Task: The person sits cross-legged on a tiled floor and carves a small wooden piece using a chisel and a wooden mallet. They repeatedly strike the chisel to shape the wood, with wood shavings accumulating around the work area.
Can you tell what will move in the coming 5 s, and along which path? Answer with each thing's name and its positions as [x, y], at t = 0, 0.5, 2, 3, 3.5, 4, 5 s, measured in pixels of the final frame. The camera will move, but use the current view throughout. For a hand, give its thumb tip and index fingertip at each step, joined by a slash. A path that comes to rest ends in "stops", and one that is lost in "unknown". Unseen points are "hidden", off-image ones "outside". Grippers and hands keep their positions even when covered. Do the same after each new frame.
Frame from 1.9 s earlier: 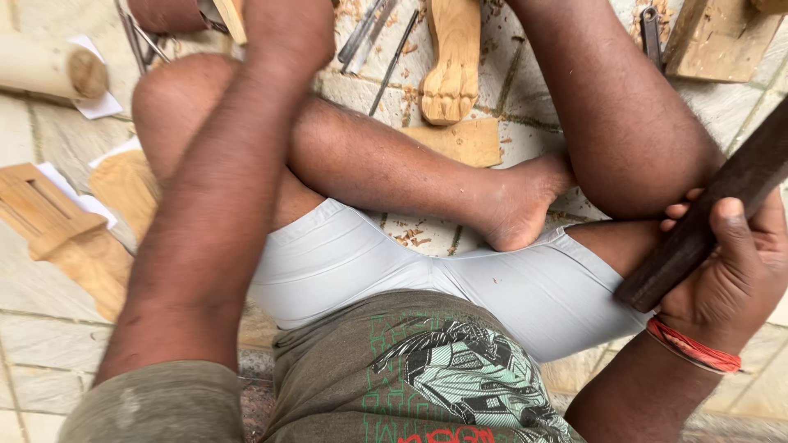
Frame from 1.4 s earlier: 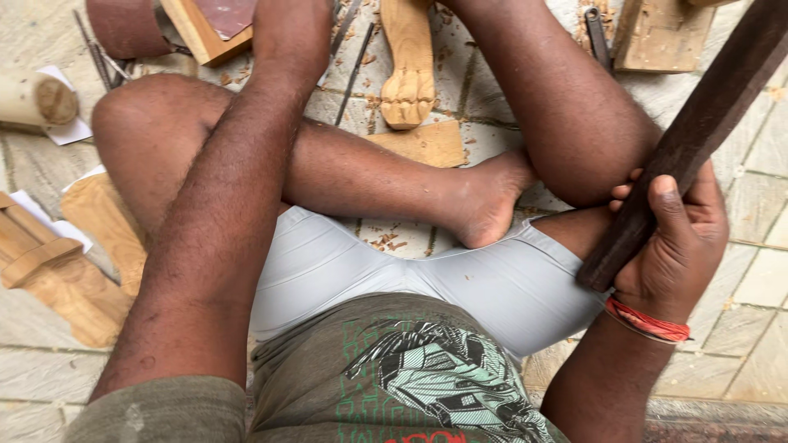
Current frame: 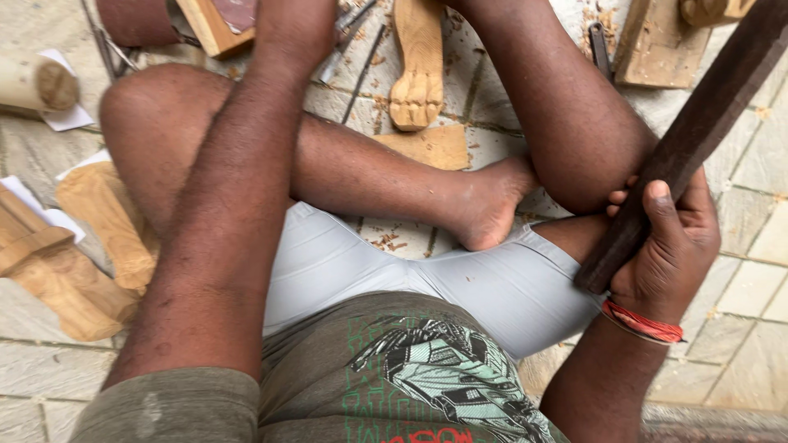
dark wooden mallet: [687, 135] [677, 146] [541, 95] [540, 102] [487, 93] [534, 106] [540, 113]
dark steel chisel: [355, 21] hidden [406, 75] [406, 83] [408, 78] [406, 76] [413, 78]
left hand: [566, 202]/[572, 205] [404, 35]/[414, 34] [409, 77]/[396, 72] [406, 79]/[389, 61] [413, 91]/[396, 62] [413, 84]/[395, 65] [415, 86]/[406, 59]
right hand: [653, 182]/[672, 152] [650, 181]/[673, 145] [520, 127]/[544, 68] [527, 136]/[543, 73] [508, 139]/[516, 73] [519, 143]/[548, 72] [529, 156]/[563, 83]

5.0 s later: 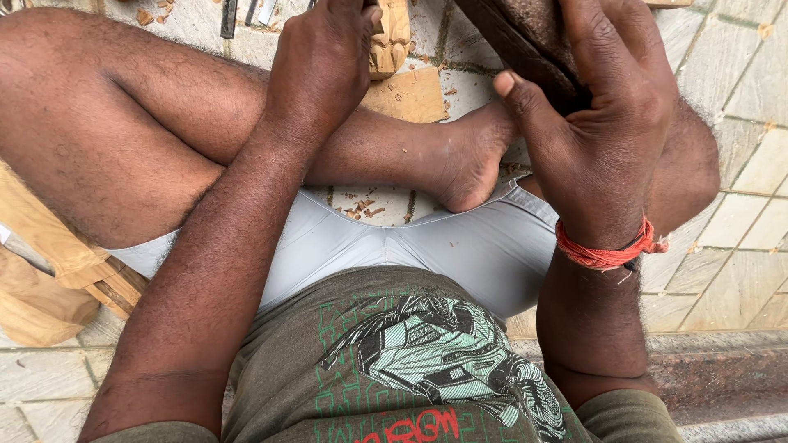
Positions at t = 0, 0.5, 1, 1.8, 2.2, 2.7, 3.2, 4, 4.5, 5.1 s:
dark wooden mallet: [529, 43] [500, 33] [528, 47] [551, 62] [499, 47] [496, 55] [507, 54] [537, 63] [487, 45] [510, 45]
dark steel chisel: [371, 7] [378, 8] [380, 11] [384, 10] [403, 10] [412, 8] [419, 11] [372, 9] [378, 9] [363, 9]
left hand: [375, 18]/outside [378, 25]/outside [379, 24]/[367, 0] [380, 22]/outside [374, 28]/outside [369, 30]/outside [374, 28]/outside [374, 24]/[355, 7] [373, 30]/outside [362, 4]/outside
right hand: [517, 101]/outside [507, 102]/[539, 11] [506, 85]/outside [520, 110]/[607, 32] [503, 109]/[558, 32] [498, 121]/[557, 49] [498, 118]/[567, 57] [499, 110]/[585, 38] [488, 107]/[530, 22] [498, 105]/[561, 10]

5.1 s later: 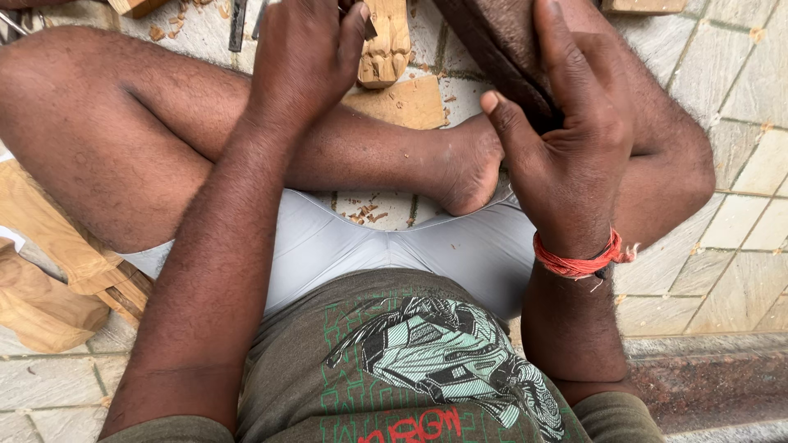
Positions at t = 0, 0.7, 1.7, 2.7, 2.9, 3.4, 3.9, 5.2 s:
dark wooden mallet: [502, 49] [459, 38] [487, 51] [584, 78] [574, 72] [567, 70] [549, 61] [528, 69]
dark steel chisel: [362, 17] [378, 15] [369, 17] [392, 18] [392, 17] [394, 18] hidden hidden
left hand: [361, 13]/outside [376, 40]/outside [371, 35]/outside [398, 28]/[382, 9] [400, 29]/[386, 9] [404, 29]/[382, 22] [402, 32]/[394, 18] [405, 27]/[420, 13]
right hand: [493, 108]/[549, 15] [479, 101]/[512, 17] [492, 121]/[532, 31] [558, 109]/[618, 39] [540, 107]/[615, 33] [536, 129]/[608, 39] [525, 112]/[578, 27] [512, 128]/[574, 54]

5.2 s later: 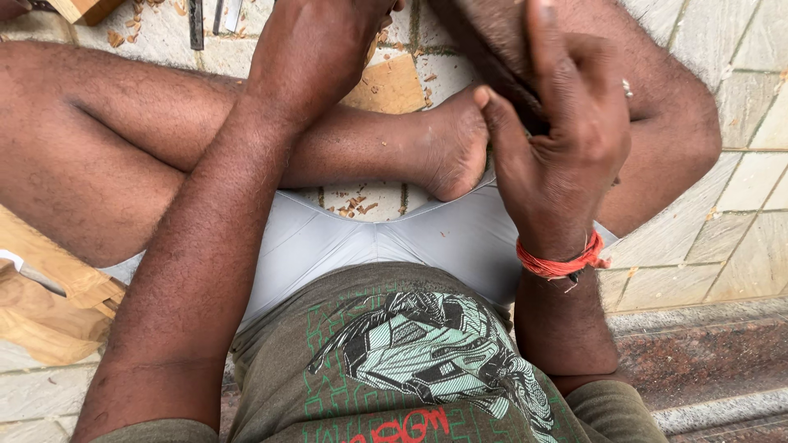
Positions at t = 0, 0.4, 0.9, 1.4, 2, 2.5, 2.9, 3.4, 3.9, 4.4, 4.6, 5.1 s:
dark wooden mallet: [492, 43] [484, 41] [501, 48] [522, 56] [518, 55] [497, 44] [469, 33] [452, 24] [592, 50] [593, 57] [592, 47] [604, 23]
dark steel chisel: hidden hidden [410, 4] hidden hidden hidden hidden hidden outside [312, 0] outside outside
left hand: [369, 9]/outside [370, 11]/outside [377, 16]/[388, 1] [358, 16]/outside [356, 23]/[349, 3] [347, 24]/outside [353, 24]/outside [364, 20]/outside [347, 18]/[336, 0] outside/[305, 8] outside outside
right hand: [486, 109]/[536, 22] [485, 102]/[539, 29] [491, 104]/[555, 36] [486, 105]/[567, 28] [479, 97]/[570, 15] [473, 96]/[541, 10] [467, 93]/[517, 4] [463, 94]/[511, 0] [591, 56]/[585, 27] [591, 51]/[580, 35] [587, 51]/[577, 34] [578, 71]/[583, 29]

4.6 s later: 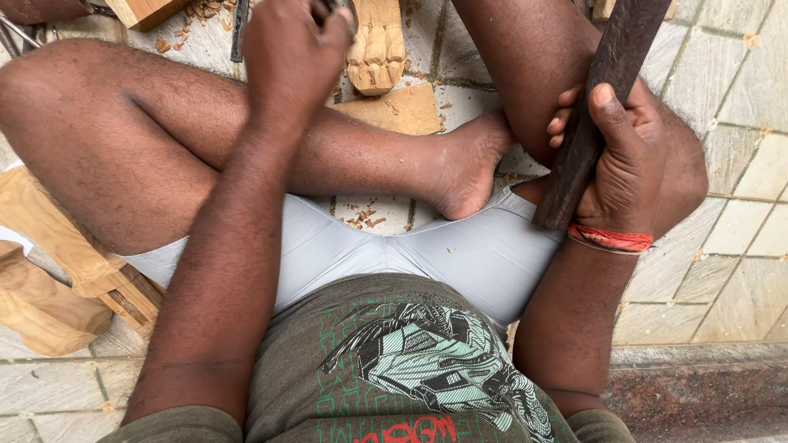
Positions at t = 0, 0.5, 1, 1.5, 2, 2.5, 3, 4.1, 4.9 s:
dark wooden mallet: [606, 86] [618, 66] [602, 78] [571, 76] [487, 40] [481, 45] [484, 52] [532, 63] [530, 60]
dark steel chisel: [335, 10] [290, 11] [367, 21] [373, 26] [380, 26] [379, 20] [377, 14] hidden [367, 23]
left hand: [337, 16]/[319, 7] [293, 10]/outside [373, 24]/[359, 12] [380, 35]/[369, 19] [376, 41]/[371, 19] [373, 45]/[371, 15] [378, 58]/[362, 25] [376, 44]/[373, 18] [376, 40]/[362, 22]
right hand: [602, 89]/[593, 74] [594, 105]/[598, 70] [581, 99]/[581, 71] [546, 100]/[585, 41] [496, 85]/[518, 8] [487, 99]/[514, 10] [486, 110]/[529, 17] [489, 105]/[565, 24] [504, 107]/[564, 22]

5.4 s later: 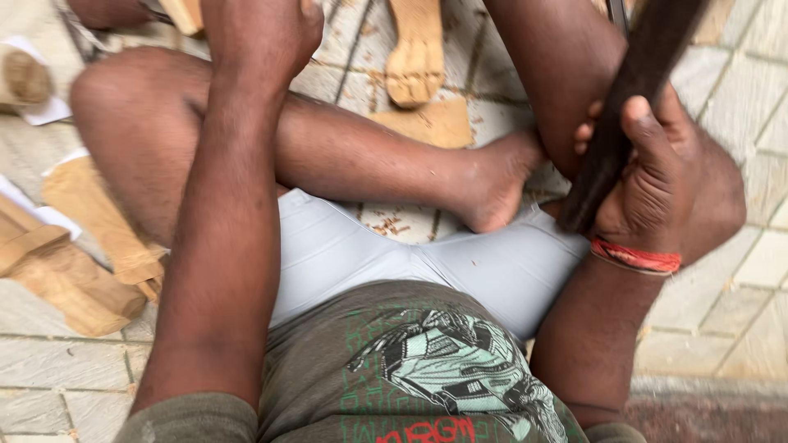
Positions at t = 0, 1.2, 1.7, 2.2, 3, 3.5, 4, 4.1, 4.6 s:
dark wooden mallet: [640, 86] [669, 64] [670, 69] [649, 79] [547, 39] [635, 67] [670, 66] [668, 71] [645, 83]
dark steel chisel: hidden outside outside [357, 9] [389, 37] hidden hidden hidden hidden
slim grey steel chisel: [274, 48] [274, 48] [274, 48] [274, 48] [274, 48] hidden hidden hidden [360, 40]
left hand: [317, 6]/[304, 4] [293, 10]/[277, 21] [292, 22]/[268, 27] [366, 27]/[348, 4] [399, 39]/[376, 20] [308, 21]/[288, 4] [310, 40]/[291, 26] [309, 40]/[291, 25] [359, 45]/[350, 36]
right hand: [633, 107]/[630, 80] [651, 88]/[636, 87] [651, 90]/[635, 90] [640, 93]/[625, 92] [512, 60]/[538, 32] [649, 52]/[632, 52] [733, 39]/[659, 54] [726, 39]/[660, 55] [709, 44]/[651, 53]

